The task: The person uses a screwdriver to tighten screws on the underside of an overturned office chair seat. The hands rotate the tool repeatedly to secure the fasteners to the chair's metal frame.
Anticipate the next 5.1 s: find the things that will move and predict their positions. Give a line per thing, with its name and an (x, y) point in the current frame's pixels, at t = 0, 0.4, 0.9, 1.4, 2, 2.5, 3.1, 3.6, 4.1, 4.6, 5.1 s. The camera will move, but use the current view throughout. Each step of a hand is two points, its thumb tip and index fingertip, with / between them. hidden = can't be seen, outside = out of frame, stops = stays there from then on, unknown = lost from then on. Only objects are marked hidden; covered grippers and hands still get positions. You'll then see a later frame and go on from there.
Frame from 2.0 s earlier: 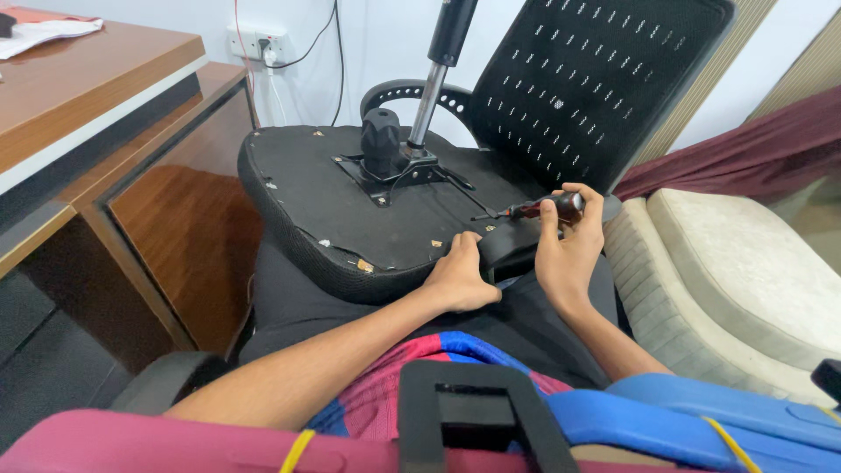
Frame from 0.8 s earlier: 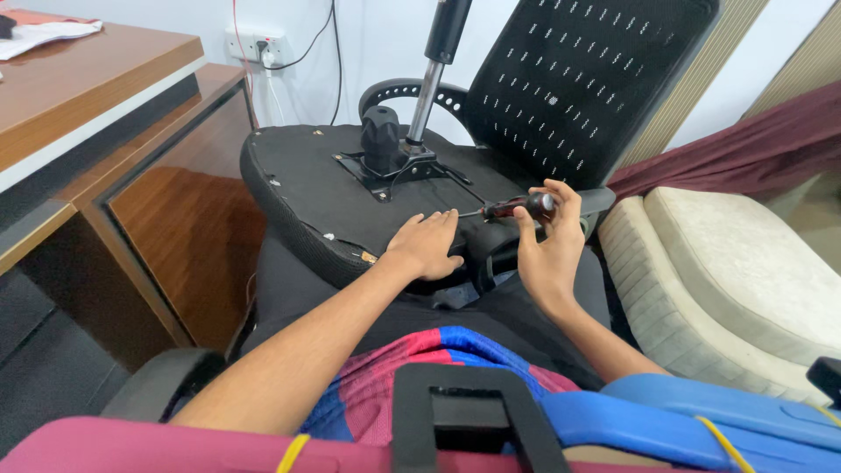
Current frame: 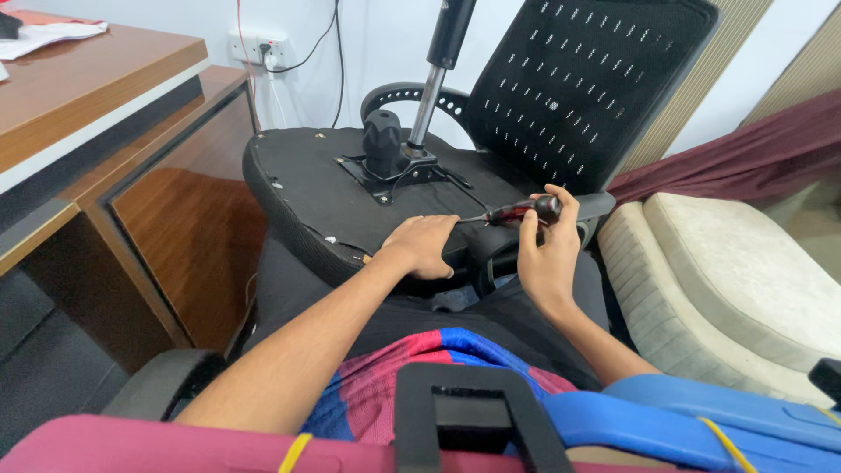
right hand: (531, 209)/(548, 185) (520, 210)/(530, 205) (523, 216)/(539, 193) (521, 213)/(536, 199) (519, 214)/(532, 204) (516, 216)/(530, 206) (523, 220)/(539, 195) (518, 215)/(536, 196) (513, 218)/(528, 212) (515, 220)/(531, 198) (516, 216)/(532, 199)

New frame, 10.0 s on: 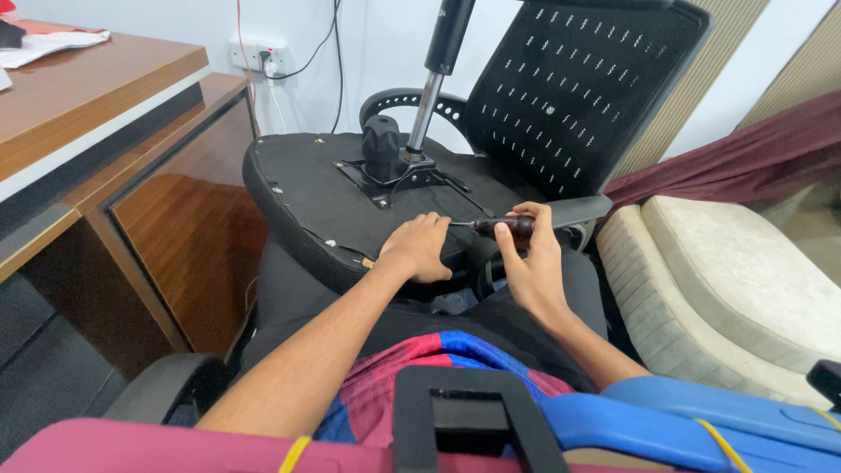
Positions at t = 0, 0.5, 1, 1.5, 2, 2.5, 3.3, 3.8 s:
screwdriver with dark red handle: (490, 226) (470, 253) (461, 263) (453, 263) (453, 255) stops
left hand: (448, 276)/(445, 221) (450, 278)/(444, 217) (453, 262)/(453, 224) (444, 271)/(443, 239) (435, 280)/(439, 218) (424, 288)/(425, 229) (419, 295)/(427, 236) (421, 293)/(429, 236)
right hand: (501, 226)/(517, 211) (470, 268)/(470, 248) (454, 290)/(457, 243) (454, 298)/(445, 251) (451, 283)/(446, 238) (466, 298)/(450, 240) stops

